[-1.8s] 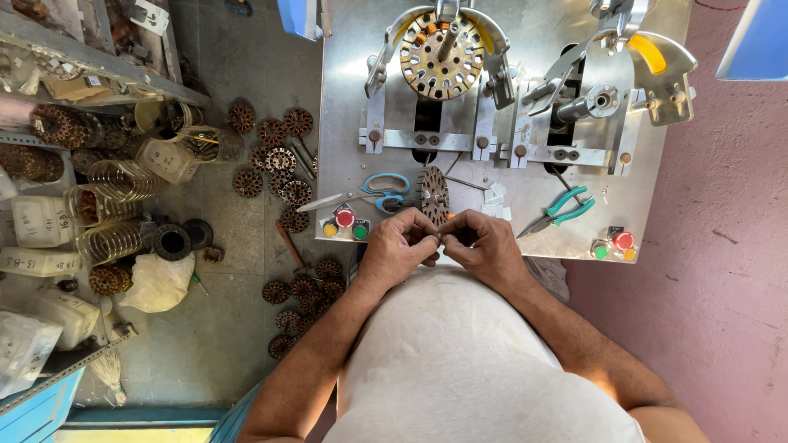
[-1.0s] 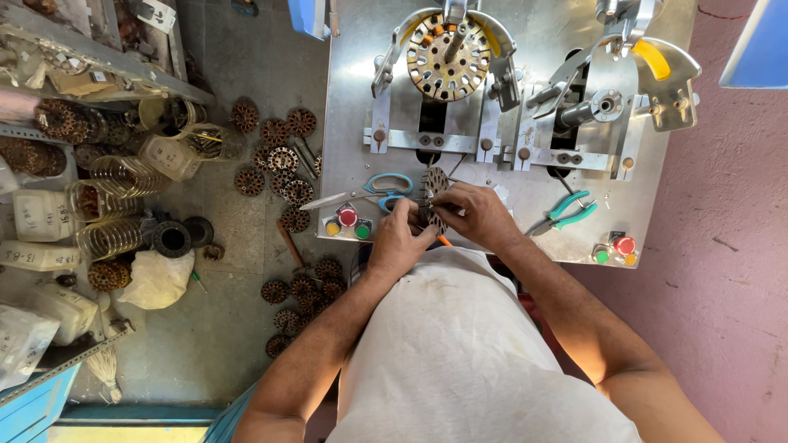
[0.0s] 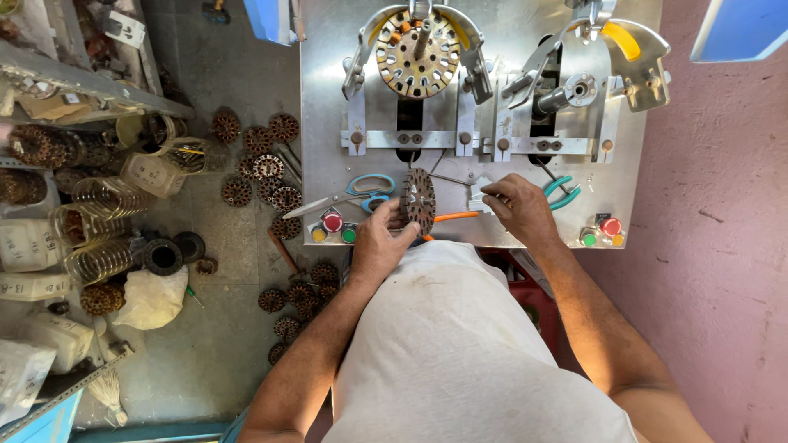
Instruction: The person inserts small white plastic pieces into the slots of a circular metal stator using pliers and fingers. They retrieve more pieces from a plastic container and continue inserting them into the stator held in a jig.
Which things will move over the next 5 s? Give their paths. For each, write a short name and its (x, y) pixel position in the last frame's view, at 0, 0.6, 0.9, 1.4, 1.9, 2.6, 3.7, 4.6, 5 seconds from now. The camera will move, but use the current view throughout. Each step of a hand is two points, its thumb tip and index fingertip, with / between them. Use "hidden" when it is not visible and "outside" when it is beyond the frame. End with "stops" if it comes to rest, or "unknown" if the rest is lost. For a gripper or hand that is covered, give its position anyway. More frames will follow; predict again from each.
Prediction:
small white plastic piece: hidden (499, 211) (480, 209) (424, 234) (415, 213) (413, 204) hidden hidden hidden
small white plastic piece: hidden hidden hidden hidden hidden hidden hidden (486, 212) (451, 224)
left hand: (416, 224)/(403, 201) (414, 218)/(399, 196) (416, 224)/(406, 210) (419, 237)/(418, 235) (413, 223)/(403, 223) (414, 223)/(405, 207) (412, 228)/(401, 206) (401, 219)/(388, 199) (428, 232)/(425, 234)
right hand: (484, 199)/(484, 189) (503, 217)/(510, 211) (488, 217)/(489, 208) (430, 235)/(429, 231) (422, 224)/(420, 211) (421, 209)/(420, 200) (483, 205)/(483, 196) (488, 218)/(498, 208) (460, 234)/(467, 229)

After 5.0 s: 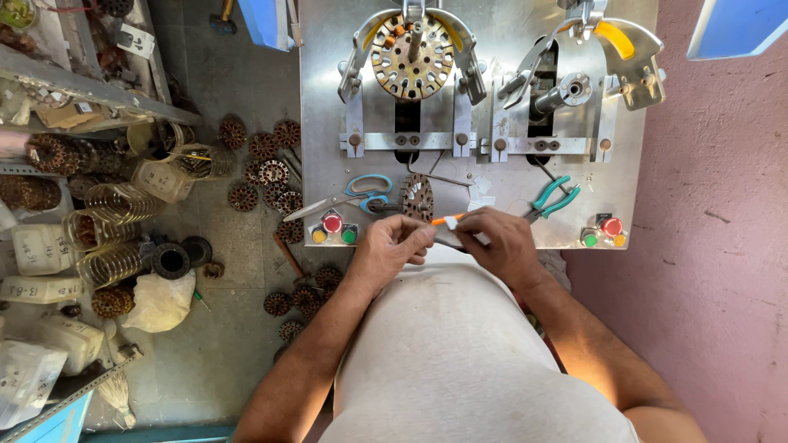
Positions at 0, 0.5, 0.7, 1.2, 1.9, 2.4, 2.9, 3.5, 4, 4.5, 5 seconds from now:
small white plastic piece: (451, 221) (427, 227) (428, 234) (419, 207) (413, 200) hidden hidden hidden hidden hidden hidden
small white plastic piece: hidden hidden hidden hidden hidden hidden (477, 201) (479, 202) (425, 209) (424, 201) (415, 220)
left hand: (427, 229)/(425, 231) (423, 231)/(422, 227) (425, 235)/(422, 231) (411, 223)/(399, 213) (413, 225)/(406, 204) (413, 228)/(404, 207) (413, 218)/(403, 201) (410, 218)/(400, 204) (410, 207)/(416, 213) (419, 210)/(419, 202) (412, 218)/(408, 214)
right hand: (459, 231)/(467, 226) (435, 232)/(433, 221) (431, 234)/(434, 232) (423, 214)/(424, 203) (419, 208)/(418, 200) (482, 196)/(482, 187) (481, 217)/(479, 203) (484, 206)/(488, 201) (441, 213)/(438, 204) (433, 207)/(432, 200) (424, 232)/(417, 211)

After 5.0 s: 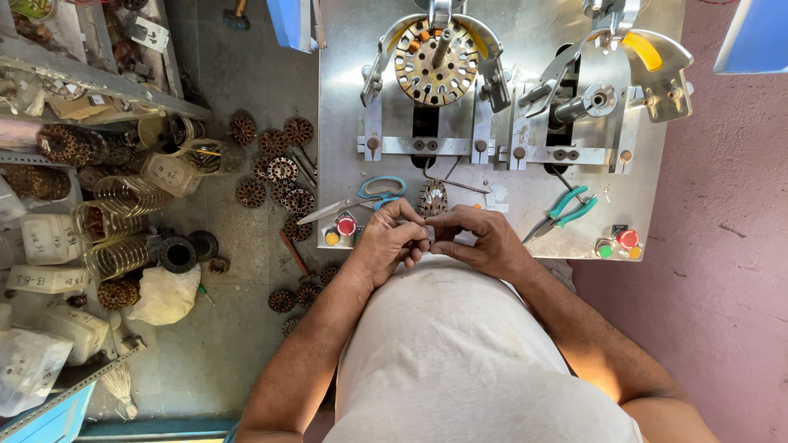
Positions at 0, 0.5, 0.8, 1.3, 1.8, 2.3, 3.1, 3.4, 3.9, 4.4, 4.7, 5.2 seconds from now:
small white plastic piece: (428, 231) (426, 210) (423, 207) (422, 207) hidden hidden hidden hidden hidden hidden hidden hidden
small white plastic piece: hidden hidden hidden hidden (497, 209) (490, 211) (435, 232) (440, 234) (431, 235) (423, 209) (426, 206) hidden
left hand: (426, 228)/(421, 224) (423, 231)/(411, 211) (422, 230)/(413, 210) (422, 230)/(417, 211) (425, 234)/(413, 207) (425, 227)/(412, 205) (432, 235)/(432, 231) (434, 240)/(434, 233) (422, 232)/(418, 229) (421, 231)/(411, 213) (422, 231)/(413, 208) (427, 239)/(418, 217)
right hand: (437, 244)/(431, 222) (430, 215)/(431, 206) (427, 216)/(428, 205) (426, 214)/(427, 205) (508, 214)/(507, 203) (493, 218)/(497, 209) (447, 241)/(444, 219) (447, 239)/(446, 232) (436, 241)/(432, 226) (426, 216)/(427, 207) (431, 217)/(433, 207) (475, 202)/(478, 195)

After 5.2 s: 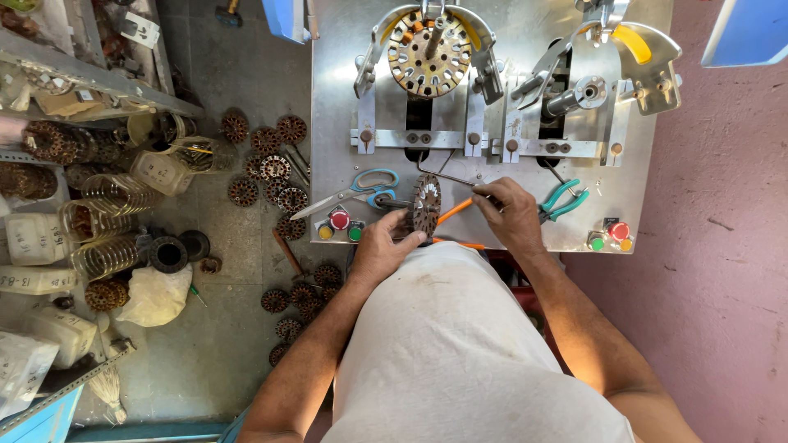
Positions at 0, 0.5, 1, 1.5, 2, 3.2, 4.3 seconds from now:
small white plastic piece: hidden (493, 199) (466, 225) (432, 226) (426, 242) (420, 210) hidden
left hand: (424, 235)/(415, 214) (422, 218)/(413, 208) (422, 227)/(419, 230) (428, 231)/(429, 225) (422, 241)/(417, 236) (418, 233)/(409, 210) (419, 223)/(408, 209)
right hand: (472, 199)/(475, 191) (498, 208)/(503, 199) (474, 230)/(479, 222) (439, 235)/(436, 224) (435, 251)/(428, 231) (426, 216)/(425, 207) (476, 199)/(481, 191)

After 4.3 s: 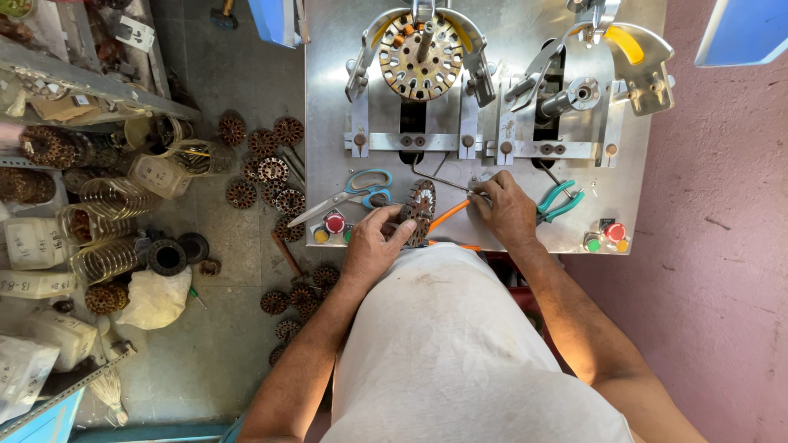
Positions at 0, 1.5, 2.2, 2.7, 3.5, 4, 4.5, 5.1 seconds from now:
small white plastic piece: (472, 192) (415, 209) (414, 209) (411, 208) hidden hidden hidden hidden
small white plastic piece: hidden hidden hidden hidden (478, 198) (485, 212) (487, 248) (445, 231)
left hand: (413, 223)/(403, 209) (409, 226)/(398, 206) (413, 230)/(406, 206) (411, 228)/(406, 210) (413, 236)/(401, 217) (411, 220)/(402, 213) (404, 220)/(401, 218) (432, 236)/(429, 223)
right hand: (471, 198)/(476, 190) (422, 214)/(421, 204) (419, 215)/(421, 206) (418, 215)/(420, 206) (475, 206)/(477, 196) (488, 220)/(493, 213) (494, 257)/(494, 247) (454, 234)/(450, 231)

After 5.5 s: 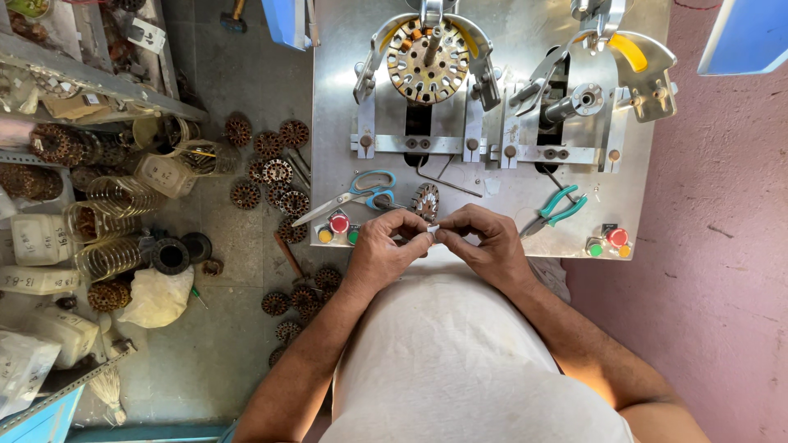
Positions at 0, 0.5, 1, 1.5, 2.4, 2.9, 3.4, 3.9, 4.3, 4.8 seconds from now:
orange-handled pliers: (443, 234) (443, 234) (443, 234) (443, 234) (443, 234) (435, 250) (438, 234) stops
small white plastic piece: (432, 231) (426, 240) (422, 213) (414, 215) (414, 206) hidden hidden hidden hidden hidden
small white plastic piece: (492, 186) (492, 186) (492, 186) (492, 186) (492, 186) (492, 186) (492, 186) (492, 205) (498, 185) (438, 226)
left hand: (431, 238)/(425, 234) (420, 239)/(418, 238) (415, 235)/(402, 215) (415, 227)/(406, 207) (411, 225)/(407, 207) (414, 229)/(410, 211) (424, 215)/(418, 200) (431, 228)/(415, 198) (420, 220)/(408, 197) (432, 234)/(435, 232)
right hand: (443, 235)/(442, 227) (435, 252)/(430, 234) (426, 224)/(427, 211) (420, 216)/(422, 200) (417, 213)/(422, 206) (427, 241)/(437, 237) (429, 245)/(440, 241) (492, 210)/(496, 203) (504, 189)/(508, 182) (449, 246)/(445, 233)

